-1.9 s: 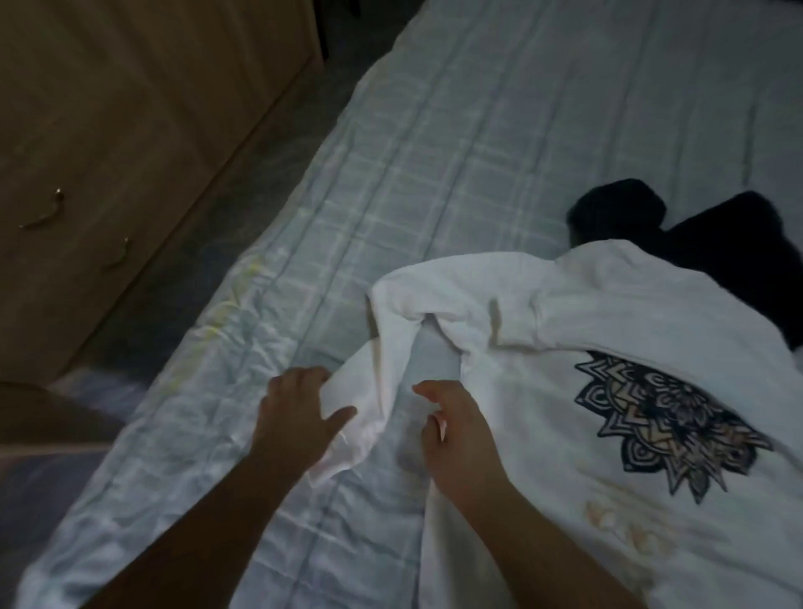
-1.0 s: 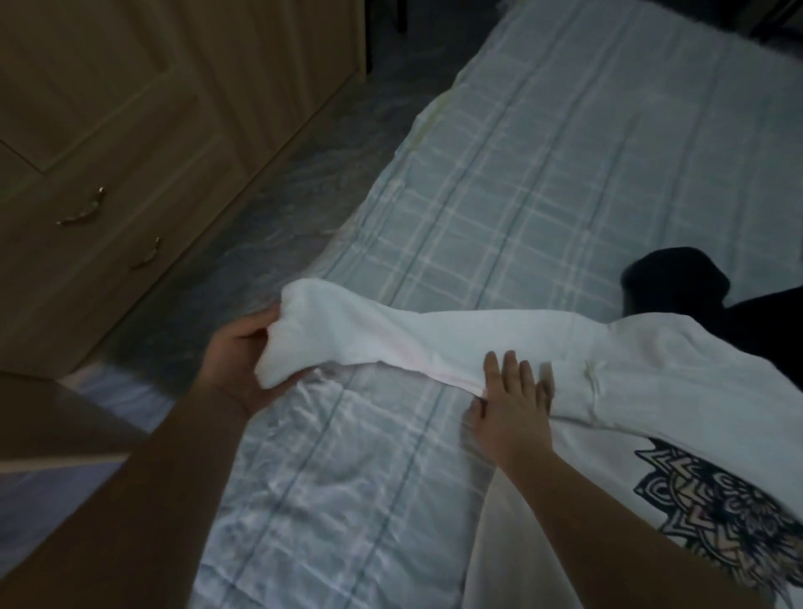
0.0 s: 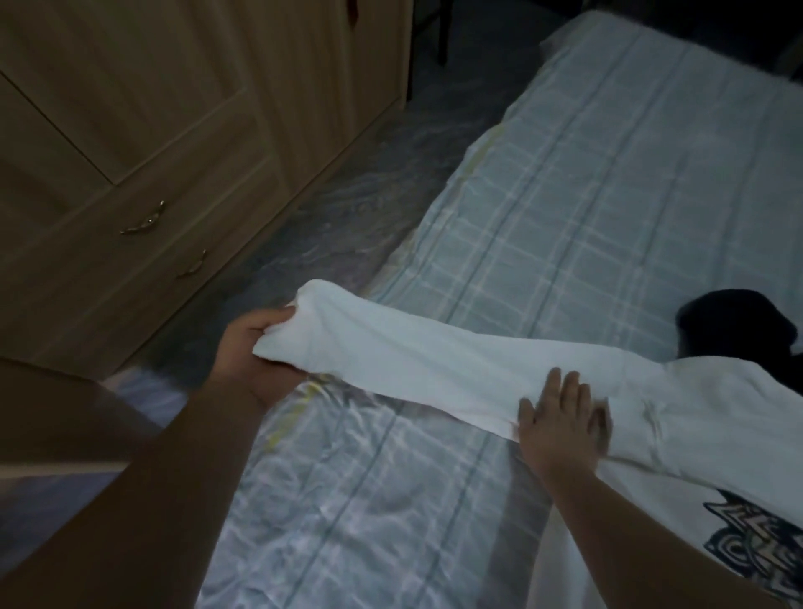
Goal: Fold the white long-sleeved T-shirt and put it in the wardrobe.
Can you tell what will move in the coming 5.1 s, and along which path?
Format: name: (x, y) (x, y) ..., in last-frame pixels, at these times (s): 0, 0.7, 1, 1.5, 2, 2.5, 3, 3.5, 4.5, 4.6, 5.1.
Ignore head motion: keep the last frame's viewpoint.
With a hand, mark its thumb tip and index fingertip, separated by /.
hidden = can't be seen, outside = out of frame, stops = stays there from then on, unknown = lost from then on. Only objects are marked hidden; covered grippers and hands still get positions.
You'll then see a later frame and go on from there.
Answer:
white long-sleeved T-shirt: (684, 490) outside outside outside outside (763, 564) (727, 546) outside outside outside outside
left hand: (304, 312)/(327, 298) (727, 386)/(715, 357) outside outside (740, 529)/(759, 524) (665, 417)/(653, 390) (629, 377)/(631, 350) (678, 352)/(694, 357) outside outside outside
right hand: (527, 403)/(558, 378) (675, 503)/(752, 420) outside outside outside outside outside outside outside outside outside

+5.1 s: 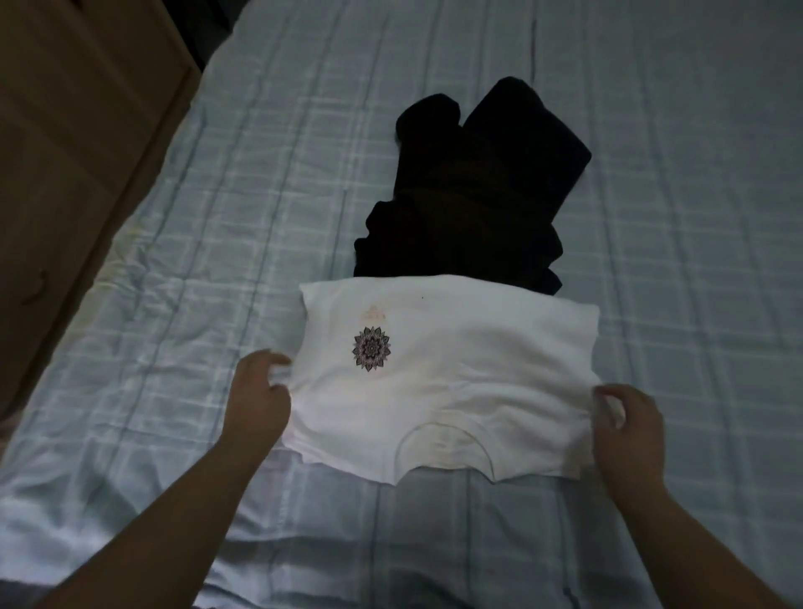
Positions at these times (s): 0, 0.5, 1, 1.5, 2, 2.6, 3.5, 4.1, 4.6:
white long-sleeved T-shirt: (445, 377) (455, 376) (451, 360) (452, 366) (485, 356) (387, 335) (346, 345) (360, 345) (357, 347)
left hand: (273, 389)/(285, 367) (311, 282)/(309, 296) (292, 269)/(286, 283) (408, 313)/(415, 288) (626, 346)/(593, 313) (345, 316)/(356, 296) (295, 266)/(300, 275) (306, 285)/(297, 285) (310, 364)/(303, 334)
right hand: (602, 420)/(597, 395) (592, 295)/(590, 303) (590, 286)/(594, 297) (580, 333)/(581, 346) (607, 407)/(602, 327) (364, 355)/(344, 285) (406, 263)/(401, 267) (422, 266)/(438, 260) (390, 383)/(412, 374)

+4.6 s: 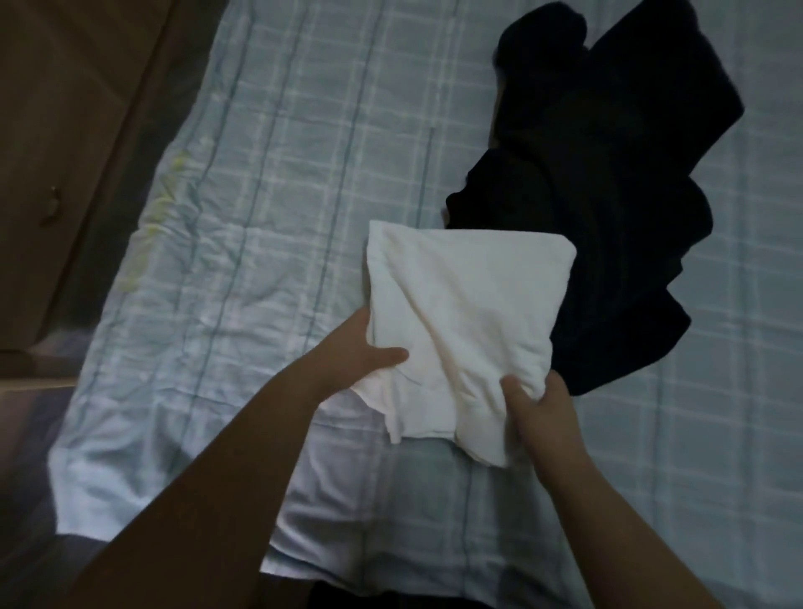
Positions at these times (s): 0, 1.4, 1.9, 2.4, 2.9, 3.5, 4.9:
white long-sleeved T-shirt: (462, 333) (352, 404) (366, 408) (372, 398) (371, 392) (372, 389) (388, 343)
left hand: (415, 352)/(396, 311) (285, 291)/(291, 290) (348, 327)/(359, 290) (346, 352)/(353, 310) (313, 449)/(331, 410) (272, 506)/(311, 450) (344, 272)/(317, 253)
right hand: (500, 377)/(518, 366) (438, 315)/(443, 318) (400, 348)/(406, 308) (398, 376)/(406, 328) (369, 503)/(357, 450) (394, 497)/(369, 455) (459, 337)/(467, 344)

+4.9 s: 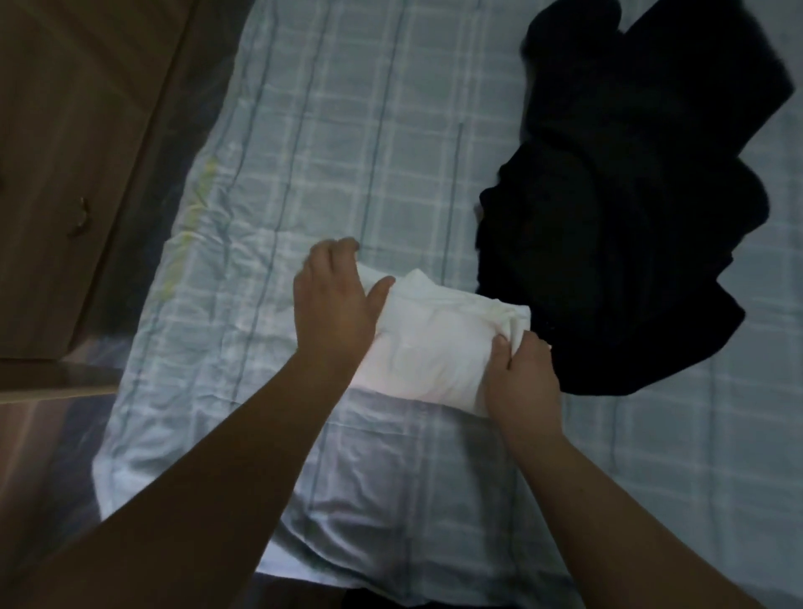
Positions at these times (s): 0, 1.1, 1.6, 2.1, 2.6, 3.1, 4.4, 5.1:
white long-sleeved T-shirt: (429, 345) (427, 333) (416, 322) (498, 334) hidden hidden hidden hidden
left hand: (383, 273)/(354, 255) (392, 313)/(408, 281) (429, 420)/(458, 342) (445, 364)/(446, 297) unknown
right hand: (503, 337)/(509, 344) (466, 333)/(466, 298) (466, 332)/(466, 299) (564, 314)/(553, 269) unknown

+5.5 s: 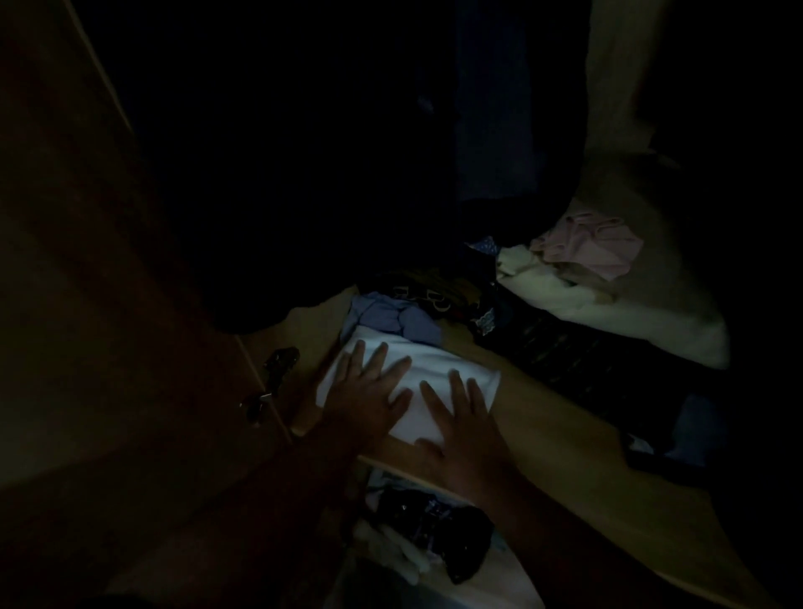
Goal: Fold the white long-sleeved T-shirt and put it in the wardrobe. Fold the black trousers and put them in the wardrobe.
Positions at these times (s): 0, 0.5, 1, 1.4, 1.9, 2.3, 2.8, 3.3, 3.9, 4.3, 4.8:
white long-sleeved T-shirt: (414, 387) (396, 376) (389, 405) hidden hidden hidden hidden hidden hidden hidden hidden
left hand: (409, 391)/(403, 368) (391, 377)/(386, 347) outside/(628, 555) unknown
right hand: (415, 441)/(426, 383) (413, 419)/(420, 365) outside unknown

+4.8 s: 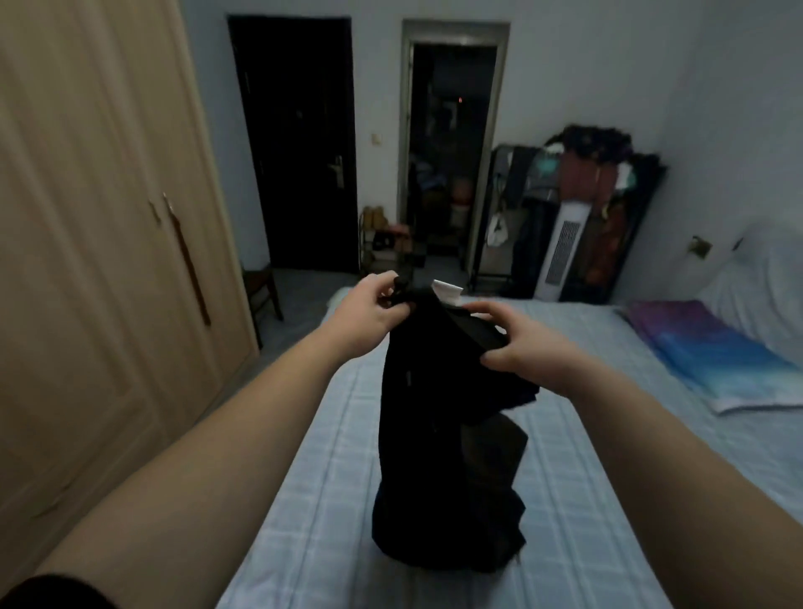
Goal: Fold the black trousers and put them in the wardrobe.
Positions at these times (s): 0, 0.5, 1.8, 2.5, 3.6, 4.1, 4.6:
black trousers: (433, 421) (438, 360) (457, 414) (479, 291) (440, 318) (441, 303) (452, 307)
left hand: (412, 306)/(413, 305) (410, 214)/(414, 205) (366, 282)/(365, 284) outside (305, 104)/(297, 79) (345, 93)/(360, 76) (469, 148)/(482, 128)
right hand: (481, 360)/(460, 316) (519, 181)/(506, 193) (585, 273)/(608, 286) (726, 36)/outside (644, 99)/(616, 104) (594, 119)/(577, 115) (481, 163)/(472, 145)

